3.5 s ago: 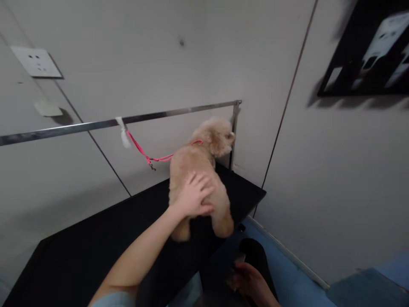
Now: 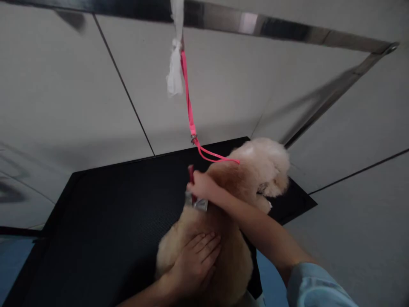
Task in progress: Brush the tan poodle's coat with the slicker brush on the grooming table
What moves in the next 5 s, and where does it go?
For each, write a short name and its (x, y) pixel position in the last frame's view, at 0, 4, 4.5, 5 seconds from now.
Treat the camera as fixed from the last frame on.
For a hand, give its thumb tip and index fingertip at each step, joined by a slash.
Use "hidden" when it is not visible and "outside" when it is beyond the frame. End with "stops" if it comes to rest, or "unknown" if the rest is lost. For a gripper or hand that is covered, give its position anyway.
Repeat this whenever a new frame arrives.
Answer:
red-handled slicker brush: (195, 194) (230, 296) (209, 300) (183, 252)
tan poodle: (224, 200) (231, 174) (297, 208) (313, 212)
left hand: (210, 264)/(223, 247) (237, 248)/(233, 236) (227, 245)/(243, 244) (204, 260)/outside
right hand: (191, 183)/(193, 181) outside outside (184, 254)/(181, 253)

